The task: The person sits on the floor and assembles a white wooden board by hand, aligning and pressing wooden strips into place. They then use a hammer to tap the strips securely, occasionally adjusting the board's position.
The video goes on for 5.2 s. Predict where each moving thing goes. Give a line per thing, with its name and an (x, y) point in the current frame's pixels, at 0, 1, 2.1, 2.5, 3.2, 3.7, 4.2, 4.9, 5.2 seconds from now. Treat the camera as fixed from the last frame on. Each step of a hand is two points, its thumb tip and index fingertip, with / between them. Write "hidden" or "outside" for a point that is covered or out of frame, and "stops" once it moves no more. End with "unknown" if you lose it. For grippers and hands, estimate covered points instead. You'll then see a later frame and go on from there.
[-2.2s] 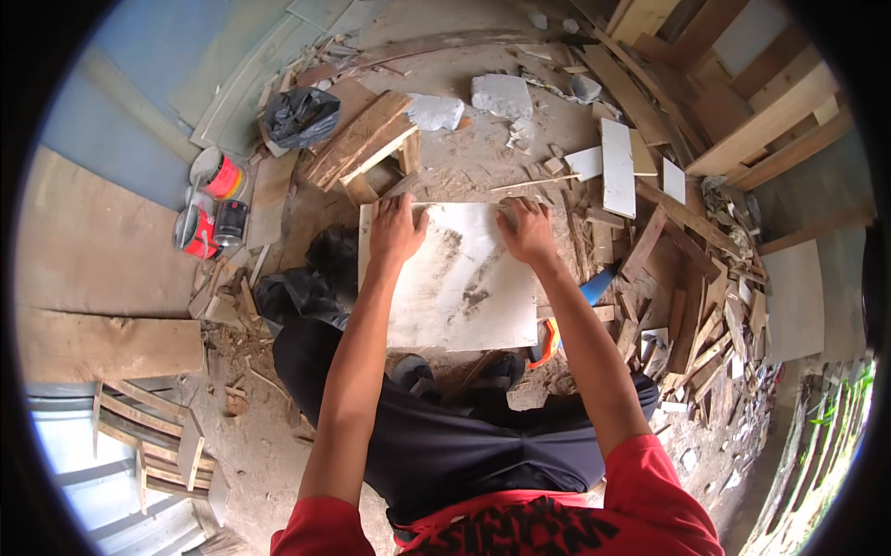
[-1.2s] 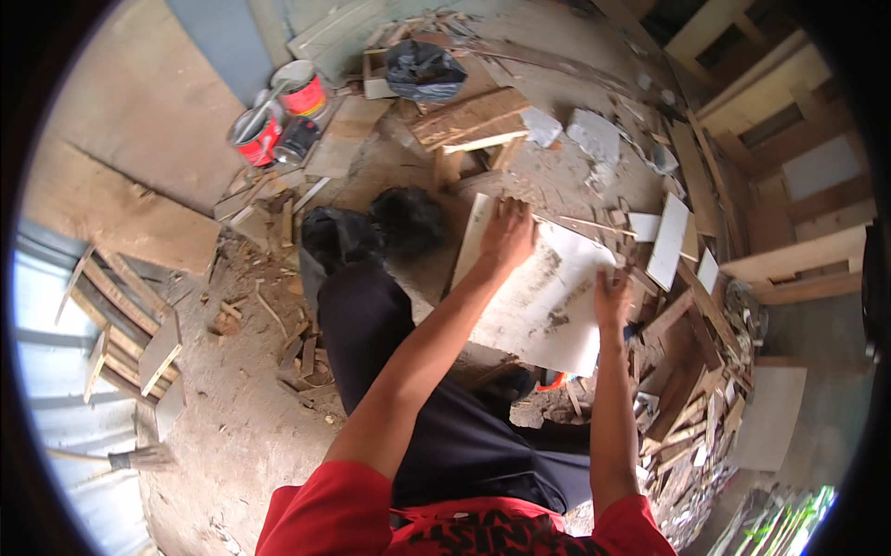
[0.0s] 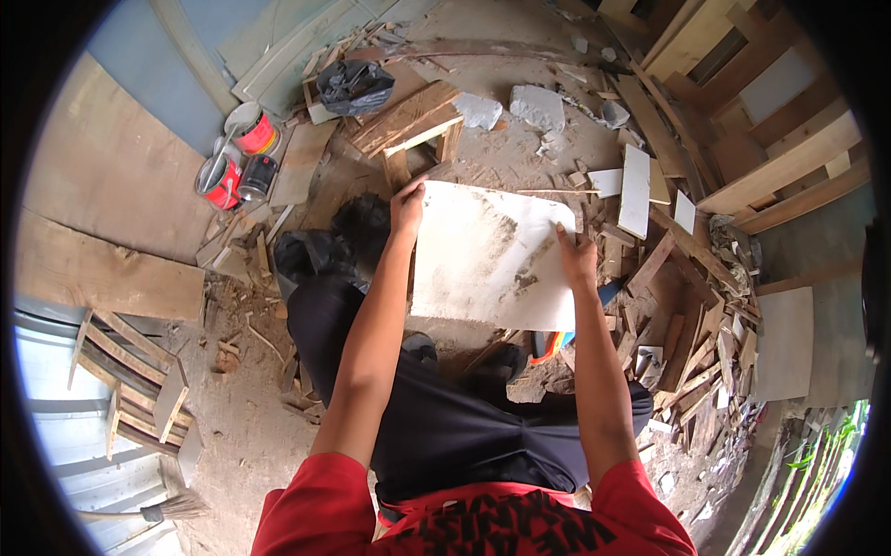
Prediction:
stained white board: (494, 256) (491, 258) (574, 178) (529, 222) (488, 269) (493, 213) (471, 230) stops
left hand: (424, 183)/(426, 175) (425, 182)/(427, 181) (430, 170)/(431, 177) (451, 194)/(451, 193) (411, 245)/(407, 239) (398, 194)/(397, 196) (379, 237)/(381, 232) (382, 251)/(378, 244) (388, 249)/(382, 242)
right hand: (558, 226)/(565, 243) (557, 227)/(565, 238) (580, 243)/(579, 238) (513, 325)/(499, 325) (543, 329)/(565, 320) (570, 276)/(573, 271) (540, 281)/(542, 275) (523, 301)/(544, 279) (528, 305)/(544, 284)

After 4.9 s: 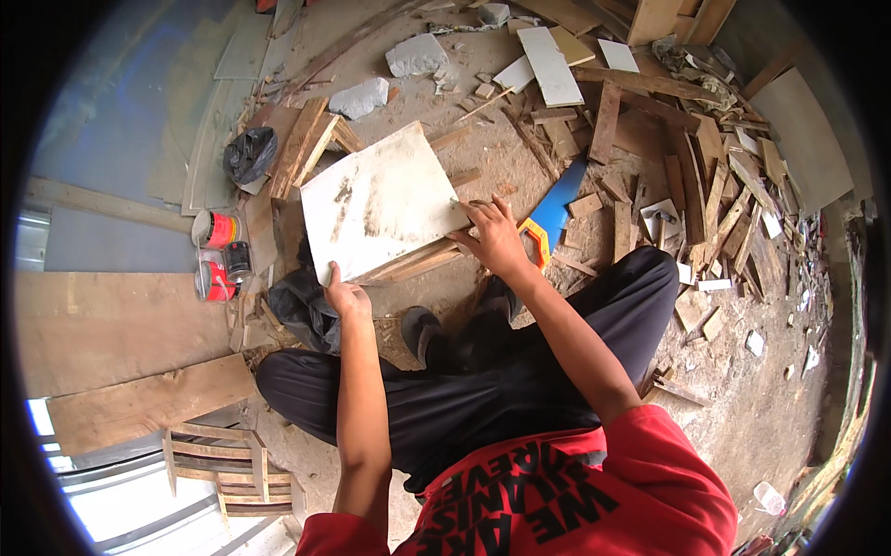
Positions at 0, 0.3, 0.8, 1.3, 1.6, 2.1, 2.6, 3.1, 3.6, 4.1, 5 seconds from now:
left hand: (331, 260)/(330, 256) (335, 256)/(334, 252) (345, 257)/(338, 255) (327, 264)/(331, 259) (335, 261)/(333, 260) (328, 262)/(329, 263) (343, 264)/(345, 268) stops
right hand: (454, 234)/(463, 202) (462, 234)/(466, 207) (470, 228)/(473, 204) (472, 226)/(474, 203) (472, 225)/(472, 203) (469, 224)/(465, 206) (468, 228)/(471, 214) (466, 230)/(469, 217) (471, 227)/(474, 217) stops

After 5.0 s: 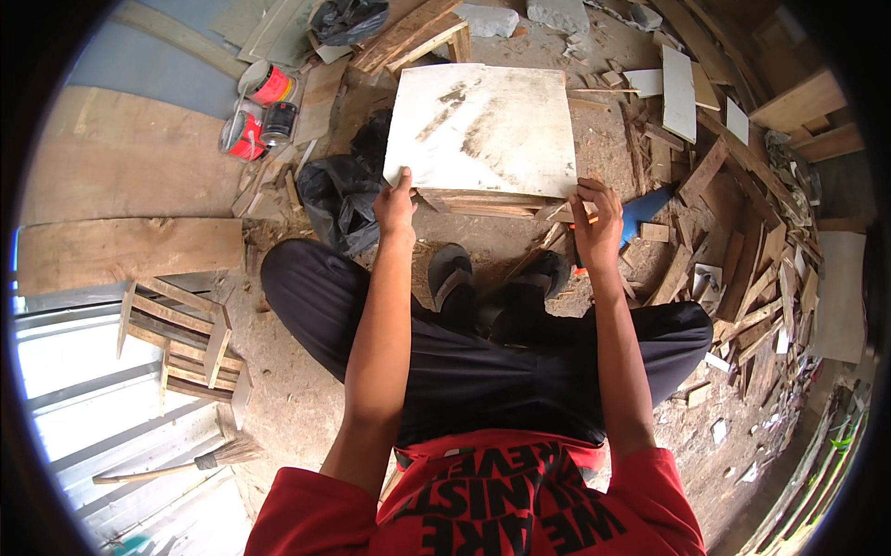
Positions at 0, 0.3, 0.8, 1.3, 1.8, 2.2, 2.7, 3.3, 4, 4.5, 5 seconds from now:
left hand: (409, 169)/(406, 178) (405, 166)/(408, 165) (406, 166)/(411, 167) (486, 146)/(464, 108) (547, 158)/(549, 125) (525, 178)/(520, 138) (461, 201)/(474, 158) (460, 193)/(466, 156) (459, 190)/(468, 159) (471, 194)/(470, 158) (476, 193)/(473, 157)
right hand: (576, 198)/(581, 192) (577, 195)/(582, 190) (577, 197)/(583, 191) (570, 196)/(579, 185) (637, 220)/(637, 220) (570, 206)/(575, 182) (567, 201)/(564, 184) (568, 202)/(571, 179) (566, 203)/(566, 192) (551, 160)/(566, 166) (553, 159)/(568, 170)

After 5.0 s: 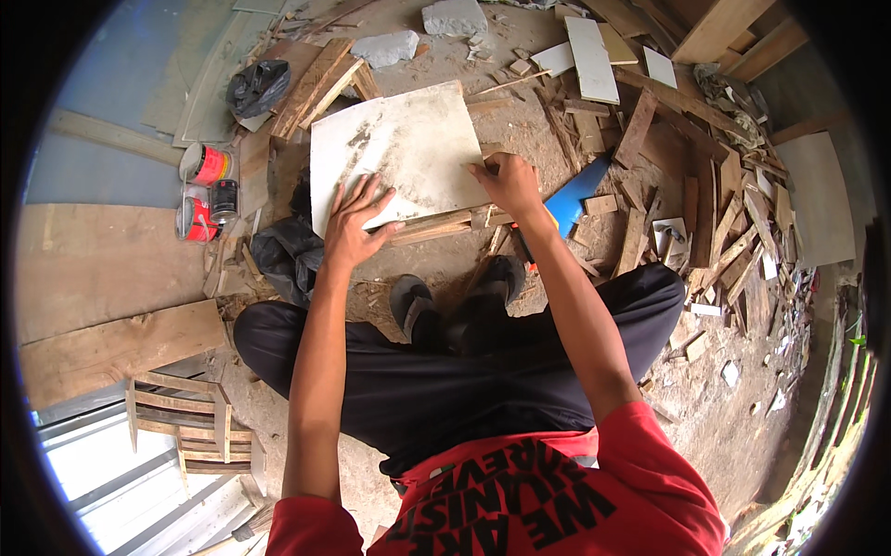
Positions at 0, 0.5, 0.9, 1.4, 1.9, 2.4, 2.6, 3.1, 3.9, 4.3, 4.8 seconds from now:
left hand: (404, 226)/(393, 192) (405, 224)/(394, 191) (406, 224)/(395, 190) (402, 221)/(392, 190) (317, 202)/(324, 208) (316, 208)/(322, 211) (318, 203)/(316, 204) (317, 204)/(303, 194) (439, 165)/(435, 138) stops
right hand: (470, 170)/(489, 175) (470, 170)/(485, 169) (469, 165)/(484, 165) (469, 166)/(484, 163) (473, 168)/(488, 163) (470, 166)/(485, 161) (472, 167)/(485, 162) (479, 173)/(489, 166) (473, 177)/(485, 172) (540, 192)/(553, 184) (533, 225)/(537, 228)

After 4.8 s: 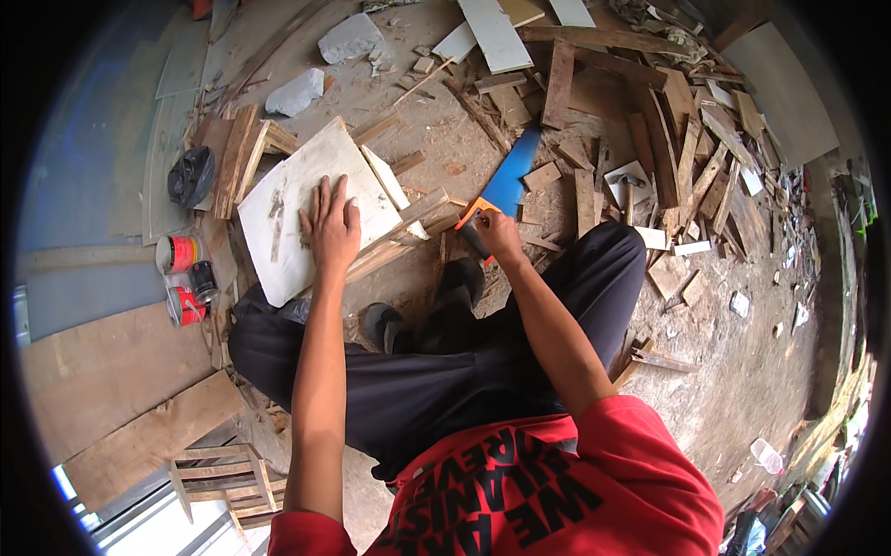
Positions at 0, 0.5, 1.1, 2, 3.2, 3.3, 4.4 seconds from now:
left hand: (352, 204)/(342, 177) (359, 198)/(346, 176) (303, 319)/(303, 315) (295, 252)/(298, 248) (231, 275)/(228, 274) (226, 271)/(223, 269) (359, 208)/(357, 200)
right hand: (479, 219)/(484, 221) (467, 216)/(472, 221) (449, 227)/(460, 227) (497, 229)/(507, 229) (485, 232)/(492, 231) (486, 232)/(494, 233) (610, 195)/(623, 201)

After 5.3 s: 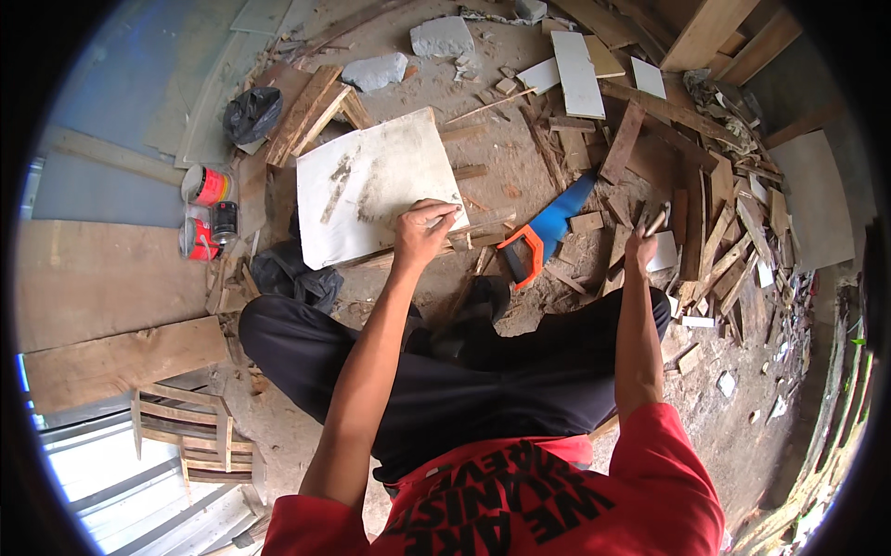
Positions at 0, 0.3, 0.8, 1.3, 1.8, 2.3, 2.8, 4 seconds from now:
claw hammer with wooden handle: (653, 228) (559, 228) (502, 249) (483, 240) (473, 236) (468, 238) (470, 237) (474, 250)
left hand: (455, 216)/(455, 207) (456, 216)/(457, 210) (461, 218)/(460, 213) (463, 222)/(461, 217) (463, 224)/(463, 219) (462, 224)/(462, 220) (466, 223)/(464, 220) (461, 173)/(454, 149)
right hand: (639, 222)/(639, 235) (556, 238)/(550, 241) (507, 265)/(505, 279) (497, 260)/(505, 259) (495, 262)/(504, 263) (490, 265)/(503, 262) (492, 264)/(505, 263) (499, 285)/(501, 273)

